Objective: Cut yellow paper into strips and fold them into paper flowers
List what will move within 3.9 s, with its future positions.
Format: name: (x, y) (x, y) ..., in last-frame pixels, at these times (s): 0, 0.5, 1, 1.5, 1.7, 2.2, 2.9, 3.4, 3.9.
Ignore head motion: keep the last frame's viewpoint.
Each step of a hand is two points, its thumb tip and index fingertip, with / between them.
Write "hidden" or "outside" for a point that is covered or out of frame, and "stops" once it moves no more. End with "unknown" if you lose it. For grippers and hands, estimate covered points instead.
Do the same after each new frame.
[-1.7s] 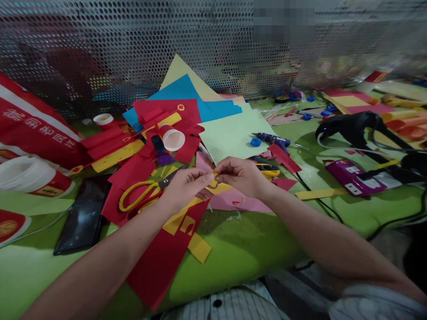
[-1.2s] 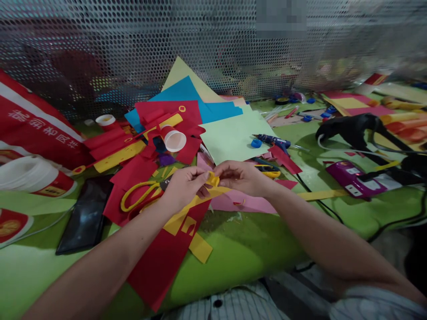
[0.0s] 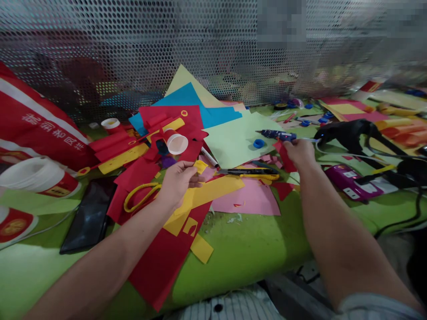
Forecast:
small accordion-folded yellow paper: (200, 166) (199, 164) (199, 165) (193, 160) (187, 158) (185, 157) (189, 158) (191, 160) (194, 161)
blue hot glue gun: (282, 136) (300, 123) (282, 130) (254, 141) (245, 144) (243, 135) (242, 124) (227, 173) (226, 173)
light green paper sheet: (239, 140) (274, 120) (256, 126) (235, 133) stops
blue bottle cap: (259, 143) (267, 137) hidden hidden hidden (242, 145) stops
left hand: (198, 169)/(197, 168) (196, 168)/(194, 167) (197, 169)/(195, 167) (193, 164)/(189, 164) (188, 162)/(184, 162) (186, 161)/(182, 160) (190, 162)/(184, 162) (193, 162)/(187, 164) (196, 163)/(190, 165)
right hand: (282, 145)/(283, 149) (283, 136)/(294, 130) unknown

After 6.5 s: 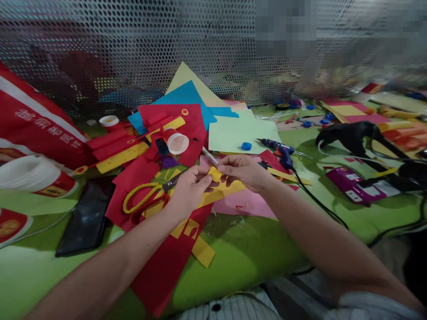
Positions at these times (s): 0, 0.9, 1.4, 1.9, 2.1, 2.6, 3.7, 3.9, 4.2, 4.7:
small accordion-folded yellow paper: (214, 173) (215, 176) (213, 177) (212, 177) (212, 177) (213, 177) (214, 166) (218, 161) (213, 166) (212, 170)
left hand: (215, 176)/(211, 177) (217, 176)/(214, 179) (213, 173)/(211, 179) (213, 173)/(211, 178) (213, 174)/(211, 180) (214, 172)/(212, 179) (218, 175)/(210, 166) (217, 172)/(206, 159) (218, 174)/(205, 153) (221, 180)/(207, 163)
right hand: (215, 169)/(217, 171) (211, 175)/(218, 177) (212, 177)/(217, 180) (212, 177)/(217, 180) (211, 177)/(217, 181) (211, 177)/(218, 180) (221, 171)/(216, 167) (224, 165)/(219, 163) (219, 173)/(215, 168) (219, 177)/(216, 170)

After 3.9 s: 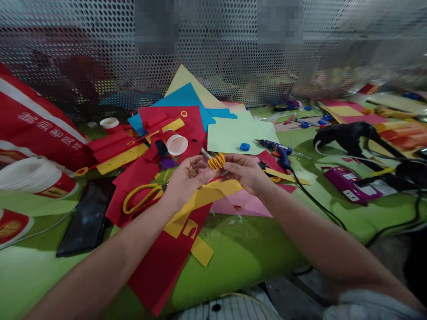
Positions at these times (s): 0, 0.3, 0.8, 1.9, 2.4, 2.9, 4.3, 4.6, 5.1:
small accordion-folded yellow paper: (216, 162) (211, 166) (210, 168) (159, 174) (161, 173) (178, 173) stops
red paper cup craft with red and yellow rolls: (172, 136) (172, 136) (172, 136) hidden (183, 130) (197, 157) (193, 165) stops
left hand: (215, 173)/(205, 160) (216, 174)/(204, 154) (219, 180)/(205, 164) (167, 180)/(160, 176) (170, 181)/(160, 174) (188, 182)/(178, 175) (187, 184)/(182, 175) stops
right hand: (222, 166)/(217, 164) (217, 173)/(213, 169) (216, 178)/(214, 171) unknown

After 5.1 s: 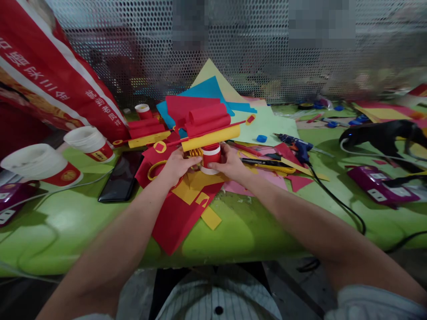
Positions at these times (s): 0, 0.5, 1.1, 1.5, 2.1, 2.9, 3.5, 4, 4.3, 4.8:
small accordion-folded yellow paper: (194, 153) (194, 153) (182, 149) (176, 151) stops
red paper cup craft with red and yellow rolls: (210, 142) (210, 143) (206, 120) (194, 122) stops
long yellow paper strip: (210, 180) (210, 180) (210, 180) (210, 180) (224, 175) (224, 175) (223, 176) (223, 176) (226, 175) (228, 177)
left hand: (203, 160)/(199, 150) (203, 160)/(199, 151) (189, 155)/(185, 154) (181, 154)/(175, 149) (218, 184)/(216, 176) (210, 178)/(204, 187) (206, 180)/(199, 184) (206, 180)/(200, 178) (215, 188)/(217, 188) (208, 186)/(220, 183)
right hand: (206, 165)/(211, 146) (205, 165)/(210, 145) (201, 138)/(208, 125) (190, 124)/(198, 123) (237, 180)/(234, 180) (246, 174)/(244, 178) (246, 175)/(246, 170) (246, 176)/(245, 170) (245, 179)/(236, 177) (253, 191)/(237, 185)

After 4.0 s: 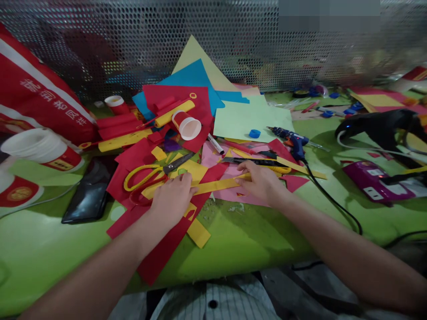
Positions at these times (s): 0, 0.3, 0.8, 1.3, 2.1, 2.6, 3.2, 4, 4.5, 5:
long yellow paper strip: (211, 186) (214, 185) (216, 186) (215, 186) (213, 182) (211, 180) (201, 165) (198, 174) (202, 169) (203, 171)
left hand: (193, 187)/(187, 184) (203, 196)/(206, 194) (195, 196)/(209, 189) (182, 197)/(192, 198) (203, 191)/(203, 194) (186, 187)/(188, 190) (168, 174)/(169, 178) (181, 186)/(186, 181) (182, 189)/(187, 178) (195, 202)/(196, 191)
right hand: (238, 180)/(237, 172) (237, 184)/(227, 181) (245, 197)/(228, 190) (259, 194)/(242, 187) (218, 190)/(213, 188) (239, 178)/(236, 184) (278, 150)/(271, 156) (277, 153)/(273, 149) (241, 131)/(238, 131) (216, 141)/(211, 142)

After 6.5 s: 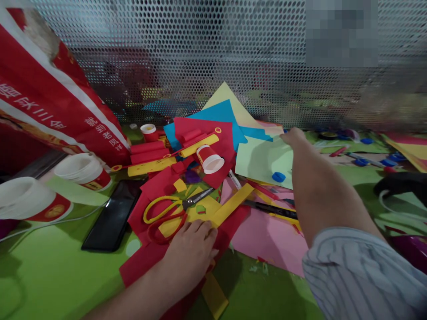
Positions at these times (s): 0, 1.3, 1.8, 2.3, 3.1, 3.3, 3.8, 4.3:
light green paper sheet: (264, 160) (277, 160) (261, 159) stops
stack of pale yellow, pink and orange sheets: (239, 109) (239, 109) (239, 110) (239, 116) (240, 131) (240, 128) (237, 126) (236, 120)
left hand: (213, 250)/(215, 233) (209, 244)/(211, 228) (207, 244)/(212, 228) (207, 248)/(212, 229) (206, 244)/(213, 228) stops
right hand: (275, 132)/(279, 131) (234, 155)/(233, 143) (254, 136)/(259, 128) unknown

